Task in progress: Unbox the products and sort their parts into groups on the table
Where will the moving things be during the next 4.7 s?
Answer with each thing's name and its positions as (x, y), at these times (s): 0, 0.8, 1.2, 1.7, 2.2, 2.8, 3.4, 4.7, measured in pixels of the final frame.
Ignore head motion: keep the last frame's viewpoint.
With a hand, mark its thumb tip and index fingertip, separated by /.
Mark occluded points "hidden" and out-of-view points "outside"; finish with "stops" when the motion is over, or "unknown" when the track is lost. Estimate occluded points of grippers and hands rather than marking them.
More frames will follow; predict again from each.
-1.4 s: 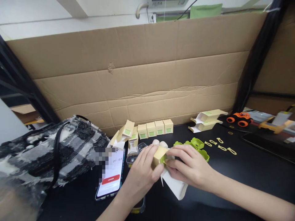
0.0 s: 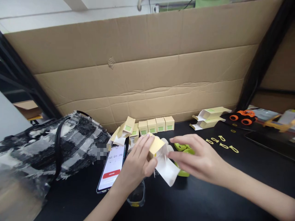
tan product box with green label: (159, 150) (141, 140) (152, 145) (161, 150) (210, 103) (220, 114) stops
green plastic lid: hidden (181, 160) (181, 160) (181, 160) (181, 160) (181, 160) (178, 162) (181, 180)
white rounded insert: hidden hidden hidden hidden (181, 164) (181, 164) (175, 170) (176, 189)
left hand: (148, 154)/(157, 159) (147, 143)/(133, 134) (157, 145)/(152, 139) (160, 147)/(143, 138) (152, 145)/(147, 143) (156, 154)/(155, 154) (162, 156)/(163, 155) (197, 202)/(182, 159)
right hand: (177, 156)/(168, 153) (163, 195)/(163, 190) (172, 167)/(161, 162) (170, 180)/(158, 173) (215, 103)/(211, 104) (183, 150)/(177, 152) (178, 175)/(173, 162) (193, 198)/(177, 181)

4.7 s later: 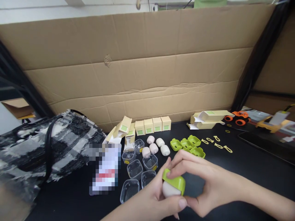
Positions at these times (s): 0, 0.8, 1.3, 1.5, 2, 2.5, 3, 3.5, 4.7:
green plastic lid: (175, 182) (186, 137) (173, 152) (169, 153) (168, 162) (166, 165) (186, 149) (182, 136) (181, 136)
white rounded insert: (170, 190) (160, 147) (157, 134) stops
yellow hanging loop: hidden hidden hidden (175, 154) (175, 159) (169, 158) (162, 156) (163, 158) hidden
left hand: (190, 203)/(177, 160) (165, 131)/(164, 127) (172, 153)/(172, 149) (167, 155)/(167, 152) (168, 166)/(167, 158) (169, 169)/(169, 166) (163, 159)/(162, 160) (163, 160)/(161, 157) (157, 155)/(155, 149)
right hand: (187, 199)/(171, 182) (184, 142)/(188, 132) (174, 162)/(170, 144) (176, 166)/(170, 143) (172, 160)/(175, 162) (173, 164)/(168, 167) (187, 156)/(182, 140) (177, 135)/(180, 136) (162, 120)/(161, 117)

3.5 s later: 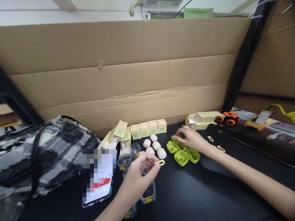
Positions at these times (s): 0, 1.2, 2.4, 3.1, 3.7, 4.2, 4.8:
tan product box with green label: (162, 126) (161, 126) (151, 155) (149, 149) (143, 143) (149, 152) (165, 149)
green plastic lid: hidden hidden hidden (157, 159) (174, 167) (173, 165) (170, 163)
yellow hanging loop: (160, 163) hidden (217, 140) (217, 140) (217, 140) (217, 140) hidden
yellow hanging loop: hidden hidden (156, 158) (161, 164) hidden hidden hidden
left hand: (160, 165)/(157, 162) (153, 159)/(152, 153) (146, 166)/(155, 170) (146, 165)/(150, 174) (142, 151)/(132, 139) (152, 151)/(145, 144) (145, 146)/(142, 148)
right hand: (173, 138)/(176, 139) (158, 124)/(157, 120) (170, 179)/(163, 173) (167, 168)/(166, 166) (176, 159)/(176, 161) (170, 175)/(163, 172) (186, 146)/(176, 145)

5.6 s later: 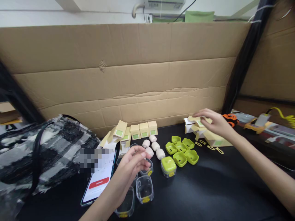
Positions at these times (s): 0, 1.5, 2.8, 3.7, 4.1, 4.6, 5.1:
tan product box with green label: (210, 129) (222, 139) stops
green plastic lid: (168, 163) (176, 167) (170, 156) (168, 178) (169, 183) (171, 186) (175, 195)
white rounded insert: hidden hidden (167, 162) (164, 187) (167, 192) (168, 196) (171, 206)
clear plastic cup: (169, 172) (151, 140) hidden (135, 142) stops
left hand: (147, 152)/(144, 152) (154, 143)/(149, 130) (151, 137)/(150, 136) (179, 190)/(171, 158) (182, 195)/(169, 157) (178, 205)/(165, 154) (183, 220)/(168, 160)
right hand: (201, 118)/(193, 118) (179, 180)/(170, 165) (174, 165)/(179, 157) (180, 189)/(164, 175) (184, 193)/(170, 187) (183, 198)/(178, 195) (186, 216)/(170, 192)

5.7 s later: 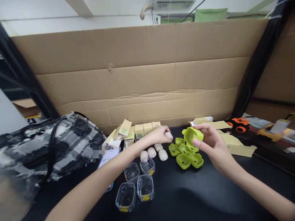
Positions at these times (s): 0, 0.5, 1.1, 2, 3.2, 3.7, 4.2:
tan product box with green label: (156, 125) (156, 125) (156, 125) (156, 125) (156, 125) (152, 129) (148, 130)
green plastic lid: (193, 136) (182, 145) (167, 167) (176, 176) (173, 162) stops
white rounded insert: (168, 136) (162, 140) stops
yellow hanging loop: hidden hidden (174, 168) (167, 170) hidden hidden hidden
left hand: (171, 140)/(171, 134) (167, 139)/(167, 136) (171, 166)/(168, 163) (168, 174)/(168, 172) (164, 169)/(166, 161) (160, 167)/(165, 165) (151, 155)/(154, 144)
right hand: (192, 138)/(195, 130) (180, 151)/(182, 138) (172, 164)/(174, 164) (177, 182)/(171, 173) (197, 149)/(194, 149) (158, 128)/(156, 122) (162, 133)/(157, 123)

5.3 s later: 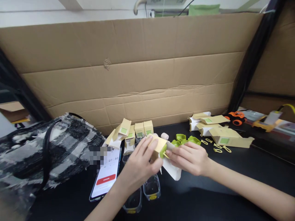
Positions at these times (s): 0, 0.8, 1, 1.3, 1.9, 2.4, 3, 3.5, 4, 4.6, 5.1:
tan product box with green label: (159, 148) (153, 142) (154, 143) (153, 144) (141, 138) (156, 137) (160, 152) (190, 111) (213, 114) (226, 123) (226, 123)
green lid with white insert: (164, 150) (165, 157) (175, 149) (180, 152) (181, 158) (179, 146) hidden hidden hidden (174, 167) (170, 174)
clear plastic cup: hidden (160, 145) (162, 150) (166, 158) (174, 175) (171, 180) (171, 180) (171, 180) (171, 180) hidden hidden
left hand: (152, 157)/(159, 163) (146, 152)/(154, 157) (145, 150)/(154, 152) (147, 151)/(155, 152) (140, 143)/(136, 133) (157, 139)/(147, 133) (156, 140)/(158, 140) (143, 134)/(143, 135) (151, 143)/(149, 140) (168, 150)/(180, 161) (189, 189)/(182, 166)
right hand: (171, 156)/(166, 156) (175, 160)/(173, 164) (181, 144)/(182, 146) (172, 142)/(172, 144) (177, 163)/(177, 165) (174, 154)/(165, 147) (176, 163)/(165, 168) (198, 113)/(196, 110) (215, 112)/(211, 108) (175, 181)/(171, 158) (184, 194)/(175, 184)

